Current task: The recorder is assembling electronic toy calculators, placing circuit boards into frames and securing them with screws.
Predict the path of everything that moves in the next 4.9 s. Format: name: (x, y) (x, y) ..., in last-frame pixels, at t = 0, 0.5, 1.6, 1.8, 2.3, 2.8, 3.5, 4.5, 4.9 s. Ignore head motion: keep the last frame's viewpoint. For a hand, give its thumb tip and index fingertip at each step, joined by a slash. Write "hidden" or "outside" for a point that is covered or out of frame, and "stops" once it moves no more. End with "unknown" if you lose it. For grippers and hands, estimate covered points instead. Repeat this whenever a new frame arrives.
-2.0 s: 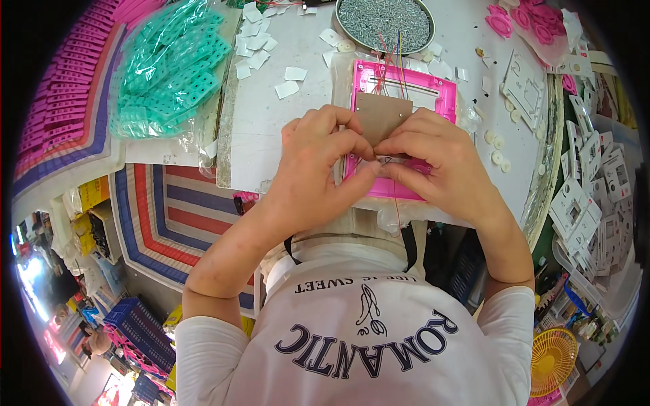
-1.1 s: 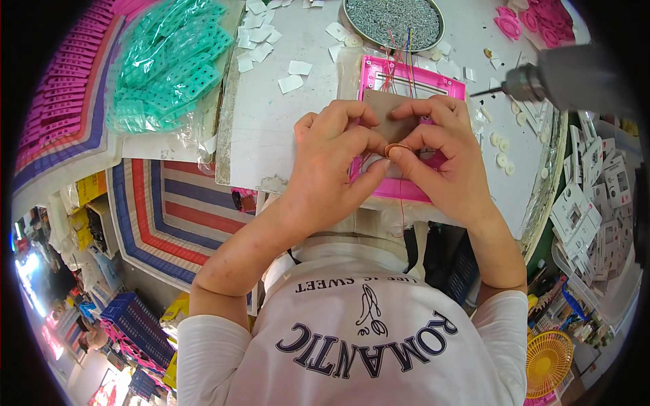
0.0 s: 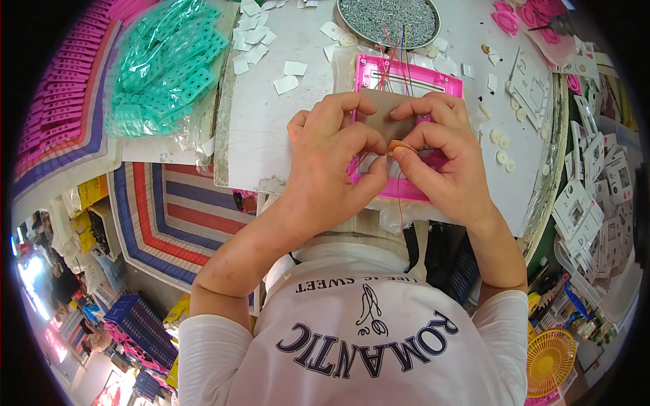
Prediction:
right hand: (399, 157)/(408, 157) (396, 156)/(405, 156) (400, 152)/(404, 139) (396, 162)/(396, 149) (398, 164)/(397, 155) (400, 164)/(397, 153) (397, 166)/(395, 150) (400, 162)/(400, 155) (399, 165)/(400, 153)

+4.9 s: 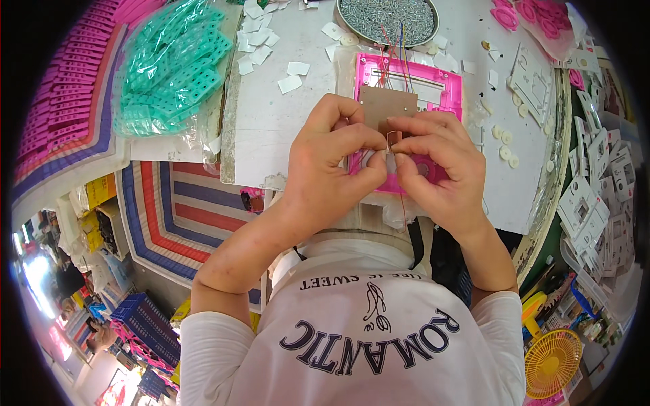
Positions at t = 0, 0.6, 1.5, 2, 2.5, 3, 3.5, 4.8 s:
left hand: (373, 159)/(378, 147) (374, 152)/(378, 149) (366, 159)/(378, 147) (352, 128)/(354, 108) (333, 186)/(327, 183) (379, 179)/(390, 169) (380, 191)/(400, 180) (376, 195)/(392, 187)
right hand: (400, 160)/(400, 148) (394, 171)/(396, 161) (385, 170)/(388, 161) (391, 179)/(387, 163) (380, 200)/(370, 154) (420, 216)/(422, 185) (470, 164)/(479, 127) (427, 204)/(433, 197)

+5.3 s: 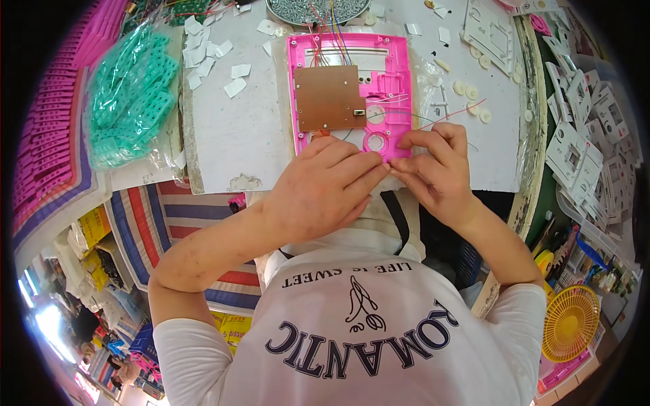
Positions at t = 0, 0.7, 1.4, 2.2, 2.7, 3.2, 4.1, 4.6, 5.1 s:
brown circuit board with wires: (328, 98) (344, 100) (321, 99) (330, 101) (339, 111) (350, 123) (336, 114) (330, 104) (330, 101)
left hand: (359, 200)/(384, 169) (334, 106)/(336, 93) (319, 48)/(318, 32) (317, 39)/(307, 33) (348, 79)/(350, 74) (353, 87)/(358, 80) (354, 67)/(350, 64) (347, 41)/(341, 40) (323, 43)/(326, 31)
right hand: (395, 170)/(403, 163) (348, 56)/(366, 49) (348, 135)/(323, 128) (372, 72)/(370, 69) (384, 111)/(388, 102) (384, 113)/(385, 105) (384, 100)/(374, 84) (376, 112)/(365, 80) (375, 109)/(364, 76)

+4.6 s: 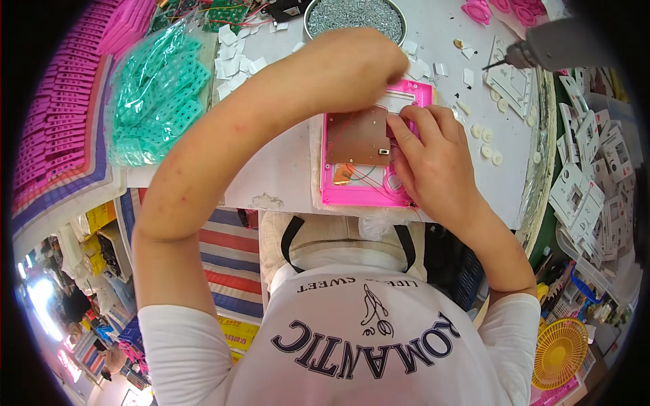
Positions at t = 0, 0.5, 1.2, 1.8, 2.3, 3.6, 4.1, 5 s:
brown circuit board with wires: (359, 137) (360, 135) (363, 139) (370, 144) (367, 140) (367, 139) (350, 140) (359, 145)
black plastic card slot module: hidden hidden hidden hidden hidden hidden (391, 148) (386, 122)
left hand: (381, 77)/(375, 74) (359, 76)/(363, 64) (369, 100)/(368, 86) (372, 116)/(376, 110) (368, 116)/(371, 108) (357, 117)/(365, 112) (349, 104)/(347, 95) (355, 115)/(362, 106)
right hand: (400, 150)/(394, 118) (399, 147)/(393, 114) (389, 101)/(391, 86) (417, 129)/(399, 89) (417, 139)/(387, 98) outside (389, 138)/(379, 106) (409, 134)/(406, 94)

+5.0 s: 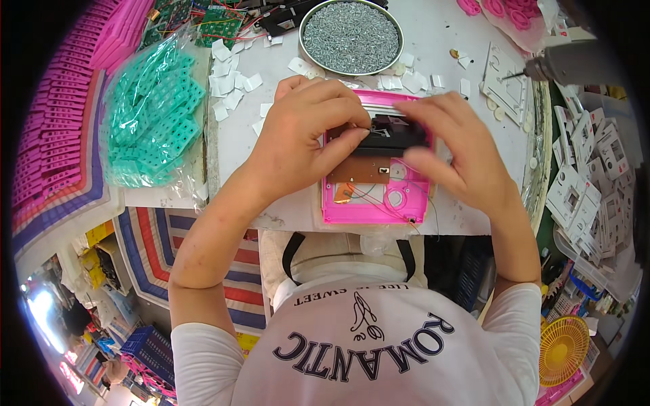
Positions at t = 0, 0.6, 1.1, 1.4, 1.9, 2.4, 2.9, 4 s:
gray electric screwdriver: (579, 63) (579, 63) (579, 63) (579, 63) (579, 63) (516, 7) (563, 156) (524, 128)
left hand: (354, 134)/(362, 125) (365, 124)/(368, 119) (359, 161)/(364, 136) (366, 127)/(351, 124) (357, 52)/(352, 51) (353, 31)/(338, 31) (381, 159)/(381, 155) (367, 164)/(360, 131)
right hand: (408, 152)/(406, 112) (407, 161)/(399, 122) (407, 160)/(385, 135) (408, 161)/(386, 135) (406, 160)/(393, 118) unknown

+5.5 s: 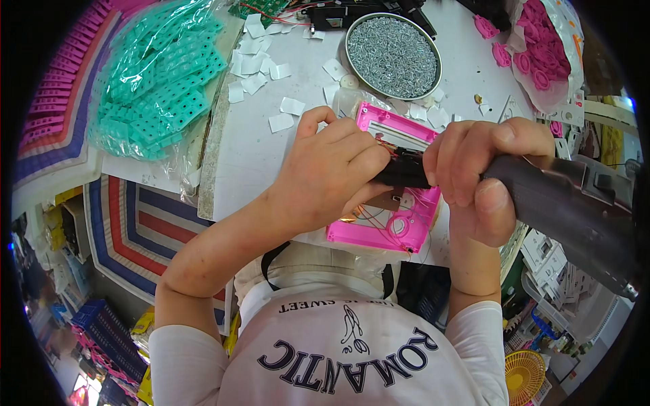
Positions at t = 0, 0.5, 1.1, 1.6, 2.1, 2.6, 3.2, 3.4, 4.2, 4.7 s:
black plastic card slot module: (398, 170) (403, 169) (400, 163) (398, 160) (416, 154) (416, 154) (407, 162) (386, 193) (378, 196) (380, 198)
gray electric screwdriver: (543, 201) (554, 140) (569, 144) (572, 170) (593, 233) (584, 251) (597, 96) stops
left hand: (380, 191)/(387, 159) (408, 189)/(419, 94) unknown
right hand: (488, 195)/(495, 111) (434, 120)/(442, 56) (440, 138)/(451, 98) (466, 132)/(472, 70) (565, 235)/(590, 98) (564, 291)/(615, 215) (521, 173)/(605, 148) (398, 213)/(409, 163) (398, 221)/(390, 186) (398, 217)/(389, 180)

